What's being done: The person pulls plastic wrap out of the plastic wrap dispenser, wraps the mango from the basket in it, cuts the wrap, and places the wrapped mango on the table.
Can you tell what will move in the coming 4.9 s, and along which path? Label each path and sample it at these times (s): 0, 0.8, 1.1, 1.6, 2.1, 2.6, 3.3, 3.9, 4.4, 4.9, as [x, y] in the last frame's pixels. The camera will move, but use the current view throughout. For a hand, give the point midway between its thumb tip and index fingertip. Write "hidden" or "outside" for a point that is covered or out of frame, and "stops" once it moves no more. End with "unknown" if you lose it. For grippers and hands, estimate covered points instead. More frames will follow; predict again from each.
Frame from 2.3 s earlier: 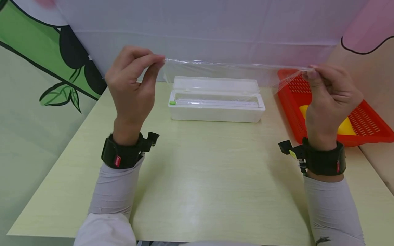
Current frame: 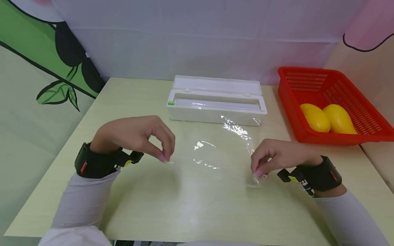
clear plastic wrap sheet: [213, 143] [214, 152] [215, 153] stops
left hand: [160, 162] [168, 185] [169, 188] [170, 190] [170, 191] [170, 181] [181, 154] [179, 117] [175, 104] unknown
right hand: [252, 176] [239, 185] [241, 186] [242, 189] [242, 191] [243, 185] [241, 180] [245, 164] [274, 122] unknown

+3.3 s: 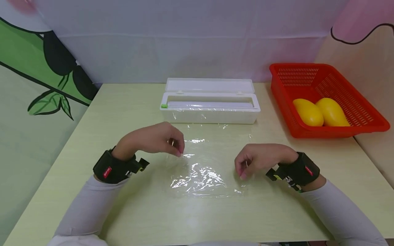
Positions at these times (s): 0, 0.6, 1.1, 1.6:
left hand: [175, 155] [172, 119] [168, 107] unknown
right hand: [235, 178] [238, 162] [264, 119] unknown

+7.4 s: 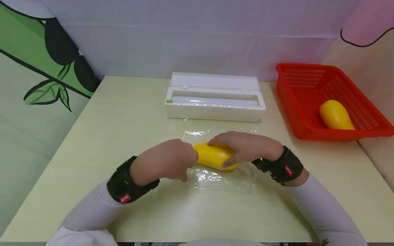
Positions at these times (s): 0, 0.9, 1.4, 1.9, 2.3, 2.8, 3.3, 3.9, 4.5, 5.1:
clear plastic wrap sheet: [213, 151] [214, 151] [214, 150] [214, 147] [214, 145] [214, 141] [215, 138] [215, 138] [215, 136] [216, 134]
yellow mango: [215, 156] [216, 160] [216, 160] [216, 160] [214, 159] [214, 153] [215, 149] [214, 149] [215, 146] [216, 142]
left hand: [180, 175] [178, 175] [178, 177] [176, 172] [174, 163] [184, 152] [191, 142] [188, 141] [193, 148] [196, 143]
right hand: [210, 155] [245, 180] [242, 186] [245, 178] [242, 165] [230, 147] [228, 140] [230, 140] [230, 142] [230, 138]

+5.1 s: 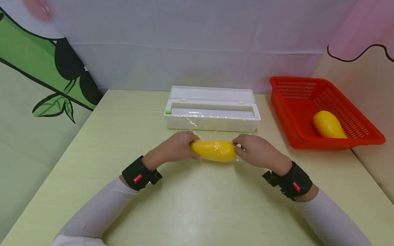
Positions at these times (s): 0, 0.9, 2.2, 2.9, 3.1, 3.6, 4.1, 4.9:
clear plastic wrap sheet: [214, 143] [214, 137] [214, 133] [214, 132] [214, 132] [215, 130] stops
yellow mango: [214, 150] [214, 143] [213, 137] [213, 136] [213, 136] [215, 133] [214, 131] [213, 129]
left hand: [195, 152] [194, 138] [193, 133] [192, 132] [190, 128] [203, 135] [198, 133] [196, 131]
right hand: [227, 147] [228, 133] [219, 136] [217, 136] [217, 136] [216, 135] [218, 130] [220, 130]

